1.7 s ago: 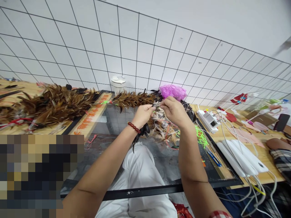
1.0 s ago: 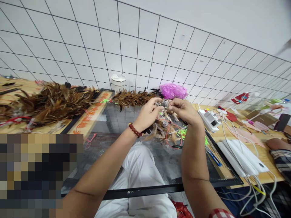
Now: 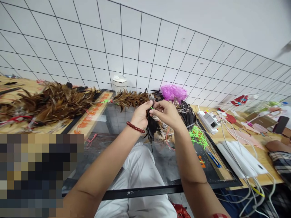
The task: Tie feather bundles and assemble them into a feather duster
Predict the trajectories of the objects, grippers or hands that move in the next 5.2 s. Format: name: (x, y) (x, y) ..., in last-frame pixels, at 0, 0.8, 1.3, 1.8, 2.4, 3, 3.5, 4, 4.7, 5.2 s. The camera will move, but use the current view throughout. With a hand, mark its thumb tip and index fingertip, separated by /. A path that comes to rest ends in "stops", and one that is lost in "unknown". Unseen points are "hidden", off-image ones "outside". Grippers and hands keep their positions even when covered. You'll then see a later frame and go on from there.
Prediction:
black feather bundle with green string: (152, 124) (157, 107) (158, 92) (154, 108) (157, 121) (165, 129) (159, 120) (153, 106) (143, 120) (143, 109)
left hand: (155, 100)/(155, 102) (158, 104)/(156, 101) (154, 98)/(152, 97) (155, 99)/(151, 97) (157, 108)/(154, 104) (157, 112)/(157, 108) (157, 105)/(155, 106) (155, 101)/(152, 102) (157, 105)/(154, 107) (152, 104)/(149, 103)
right hand: (153, 110)/(155, 110) (163, 98)/(164, 99) (158, 101)/(158, 103) (158, 103)/(156, 105) (162, 101)/(159, 103) (161, 103)/(157, 105) (158, 102)/(158, 97) (158, 106)/(157, 104) (157, 103)/(154, 104) (157, 103)/(154, 104)

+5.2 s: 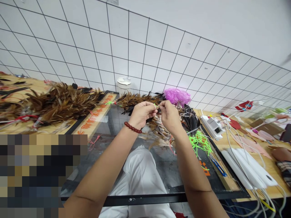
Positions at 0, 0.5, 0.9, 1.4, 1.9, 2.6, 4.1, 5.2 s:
black feather bundle with green string: (148, 113) (155, 111) (148, 90) (161, 94) (163, 98) (150, 121) (154, 127) (135, 111)
left hand: (157, 107)/(154, 106) (158, 108)/(155, 103) (154, 106)/(156, 104) (156, 105)/(159, 104) (157, 104)/(158, 103) (147, 98)/(145, 99) (167, 105)/(164, 114) (158, 109)/(159, 94)
right hand: (162, 107)/(159, 108) (161, 108)/(159, 109) (158, 109)/(158, 103) (162, 105)/(158, 99) (163, 104)/(161, 105) (162, 105)/(161, 106) (165, 105)/(165, 105) (163, 104)/(163, 102)

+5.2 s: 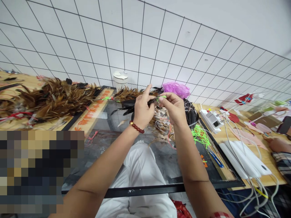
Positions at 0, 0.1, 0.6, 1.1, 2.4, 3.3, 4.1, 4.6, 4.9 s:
black feather bundle with green string: (131, 106) (130, 106) (150, 112) (150, 116) (152, 117) (158, 113) (157, 111) (156, 100) (156, 98)
left hand: (155, 103)/(156, 87) (157, 102)/(158, 91) (155, 95)/(154, 95) (151, 92)/(151, 96) (148, 94)/(147, 97) (158, 107)/(158, 111) (159, 102)/(157, 106) (157, 103)/(152, 102) (156, 102)/(148, 101)
right hand: (160, 98)/(160, 96) (160, 97)/(161, 96) (153, 103)/(156, 96) (155, 100)/(156, 97) (157, 99)/(157, 100) (155, 101)/(156, 103) (160, 104)/(157, 105) (161, 102)/(161, 102) (160, 101)/(161, 102)

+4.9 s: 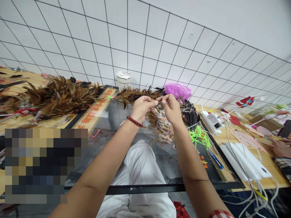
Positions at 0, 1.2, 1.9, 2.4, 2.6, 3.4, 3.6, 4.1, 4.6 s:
black feather bundle with green string: (159, 99) (153, 109) (156, 101) (152, 119) (153, 119) (154, 119) (157, 119) (155, 122) (155, 121)
left hand: (159, 102)/(151, 101) (157, 102)/(150, 96) (163, 109)/(159, 101) (158, 96)/(157, 101) (159, 98)/(157, 100) (159, 102)/(159, 99) (159, 102)/(157, 98) (161, 102)/(161, 99) (160, 103)/(160, 97)
right hand: (162, 101)/(163, 103) (157, 101)/(158, 103) (162, 98)/(162, 101) (161, 97)/(162, 98) (159, 99)/(160, 99) (163, 98)/(163, 100) (161, 98)/(162, 101) (164, 96)/(163, 96) (157, 102)/(162, 101)

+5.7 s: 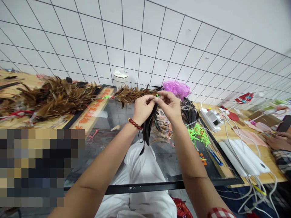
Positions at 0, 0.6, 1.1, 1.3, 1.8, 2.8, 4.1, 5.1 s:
black feather bundle with green string: (148, 124) (153, 116) (159, 121) (158, 120) (154, 122) (136, 115) (137, 80) (145, 79)
left hand: (158, 99)/(158, 99) (157, 98)/(157, 99) (156, 97)/(154, 96) (158, 101)/(159, 101) (158, 97)/(156, 99) (152, 100)/(154, 95) (153, 95)/(151, 97) (157, 95)/(152, 98)
right hand: (157, 98)/(159, 95) (159, 98)/(159, 100) (158, 98)/(158, 99) (158, 99)/(158, 100) (159, 98)/(159, 101) (156, 99)/(155, 99) (152, 98)/(153, 98) (153, 105)/(153, 105)

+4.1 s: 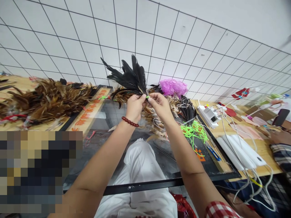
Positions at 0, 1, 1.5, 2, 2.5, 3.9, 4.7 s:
black feather bundle with green string: (131, 79) (140, 78) (141, 81) (138, 84) (148, 74) (138, 84) (106, 107)
left hand: (149, 93)/(146, 96) (152, 94)/(148, 97) (154, 97)/(150, 98) (150, 96)/(147, 99) (153, 93)/(149, 97) (153, 96)/(150, 100) (110, 119)/(103, 119)
right hand: (147, 97)/(149, 97) (149, 103)/(149, 104) (149, 106)/(151, 108) (149, 109)/(151, 109) (151, 103)/(152, 104) (151, 106)/(151, 102) (183, 92)/(183, 94)

